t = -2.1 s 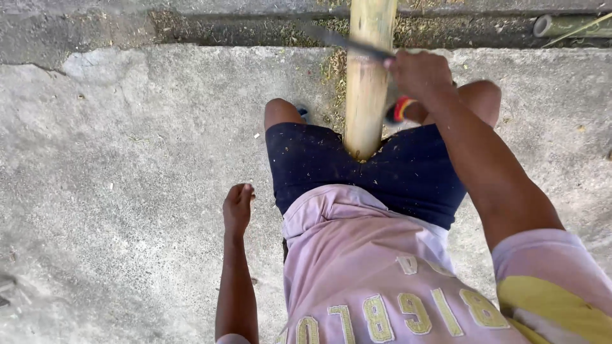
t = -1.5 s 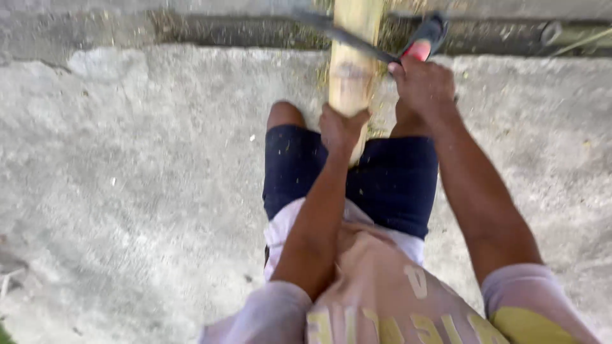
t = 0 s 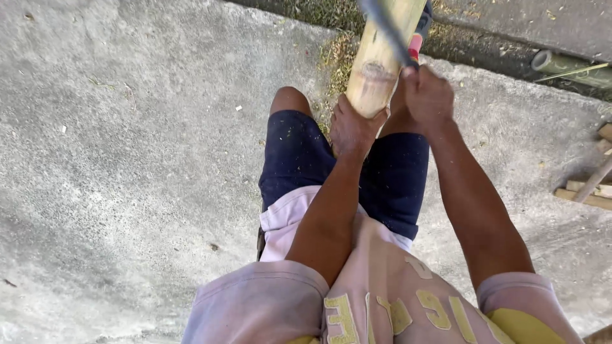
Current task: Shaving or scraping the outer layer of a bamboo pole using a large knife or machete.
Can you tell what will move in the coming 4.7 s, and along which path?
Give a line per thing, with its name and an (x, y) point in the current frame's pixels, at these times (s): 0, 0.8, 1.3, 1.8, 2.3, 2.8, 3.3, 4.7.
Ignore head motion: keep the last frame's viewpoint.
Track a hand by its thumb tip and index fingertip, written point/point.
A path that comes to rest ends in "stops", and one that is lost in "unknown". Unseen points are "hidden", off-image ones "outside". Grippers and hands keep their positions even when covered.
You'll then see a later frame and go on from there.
machete with black handle: (398, 43) (387, 46) (389, 72) (419, 35) (411, 32) (397, 41) (389, 48) (418, 77)
right hand: (405, 76)/(415, 79) (400, 77)/(411, 81) (412, 71)/(432, 79) (427, 67)/(445, 73) (424, 69)/(442, 80) (410, 75)/(428, 87) (406, 77)/(422, 88) (444, 92)/(462, 100)

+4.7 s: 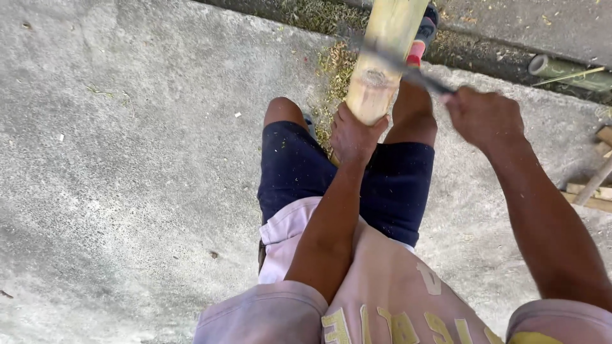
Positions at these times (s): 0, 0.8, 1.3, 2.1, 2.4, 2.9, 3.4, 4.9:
machete with black handle: (421, 78) (434, 58) (405, 87) (402, 64) (386, 76) (376, 92) (380, 96) (380, 110)
thick pale scraped bamboo pole: (378, 73) (373, 74) (371, 78) (374, 74) (374, 75) (379, 74) (380, 87) (380, 87)
left hand: (386, 119)/(344, 103) (383, 120)/(341, 104) (382, 119)/(339, 104) (383, 118)/(340, 103) (385, 119)/(340, 103) (390, 117)/(344, 100) (335, 102)/(327, 70) (329, 89)/(325, 86)
right hand: (448, 94)/(467, 101) (452, 97)/(471, 110) (432, 103)/(449, 114) (426, 98)/(441, 100) (410, 119)/(426, 108) (407, 112)/(420, 109) (415, 101)/(422, 106) (412, 113)/(420, 117)

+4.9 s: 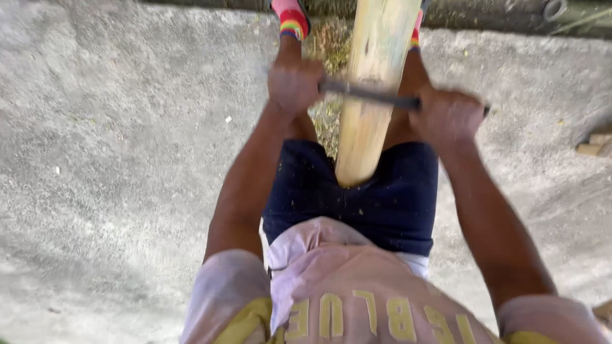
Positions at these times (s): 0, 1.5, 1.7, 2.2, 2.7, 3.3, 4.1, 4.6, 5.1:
machete with black handle: (378, 96) (389, 14) (386, 88) (386, 85) (382, 93) (392, 34) (387, 66) (386, 78) (385, 80)
left hand: (319, 80)/(314, 79) (324, 6)/(310, 10) (325, 72)/(319, 75) (324, 84)/(317, 81) (324, 71)/(316, 72) (345, 36)/(317, 22) (350, 61)/(322, 47) (353, 68)/(327, 49) (359, 65)/(329, 46)
right hand: (416, 93)/(425, 97) (428, 28)/(448, 27) (428, 95)/(443, 98) (423, 85)/(438, 98) (427, 79)/(440, 104) (417, 57)/(447, 70) (410, 79)/(435, 89) (406, 89)/(419, 85) (404, 100)/(419, 105)

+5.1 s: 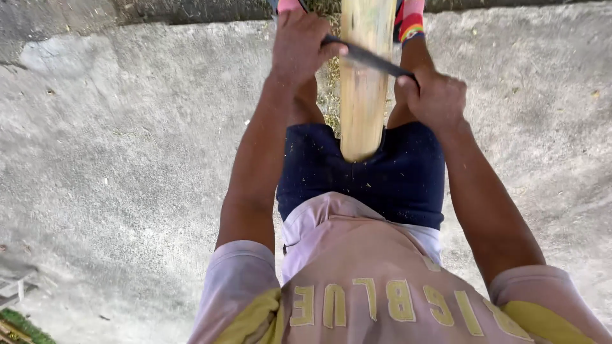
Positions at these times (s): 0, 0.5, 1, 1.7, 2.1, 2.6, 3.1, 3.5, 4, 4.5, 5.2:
machete with black handle: (378, 63) (369, 123) (367, 67) (370, 116) (374, 67) (374, 76) (380, 95) (382, 59) (380, 122) (384, 63) (383, 55)
left hand: (349, 50)/(322, 39) (342, 122)/(319, 115) (337, 69)/(311, 70) (346, 119)/(322, 116) (352, 68)/(324, 62) (350, 79)/(324, 76) (356, 96)/(341, 85) (355, 63)/(336, 52) (354, 122)/(335, 120) (355, 65)/(335, 57) (357, 55)/(336, 45)
right hand: (400, 79)/(417, 83) (391, 132)/(409, 135) (392, 74)/(407, 78) (392, 119)/(407, 121) (367, 73)/(388, 78) (366, 83)/(387, 86) (368, 101)/(386, 102) (366, 70)/(390, 72) (369, 128)/(388, 129) (369, 70)/(390, 74) (370, 64)/(391, 68)

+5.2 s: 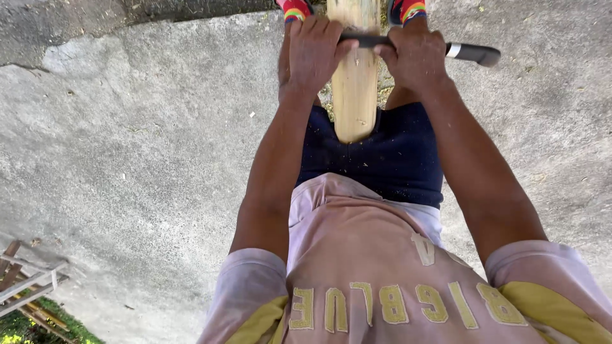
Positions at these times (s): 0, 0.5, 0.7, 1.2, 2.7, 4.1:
machete with black handle: (387, 43) (391, 111) (392, 114) (390, 51) (390, 91) (391, 51)
left hand: (359, 46)/(336, 36) (363, 113)/(343, 109) (364, 118)/(345, 111) (365, 53)/(342, 47) (361, 92)/(341, 88) (356, 57)/(336, 48)
right hand: (373, 54)/(396, 56) (380, 117)/(399, 117) (380, 120)/(402, 120) (376, 63)/(398, 64) (380, 95)/(397, 98) (376, 63)/(394, 59)

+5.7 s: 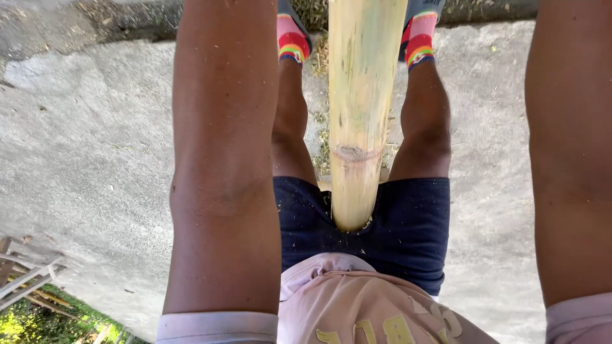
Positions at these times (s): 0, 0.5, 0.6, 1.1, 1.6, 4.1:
machete with black handle: hidden hidden hidden (402, 105) (404, 136) hidden

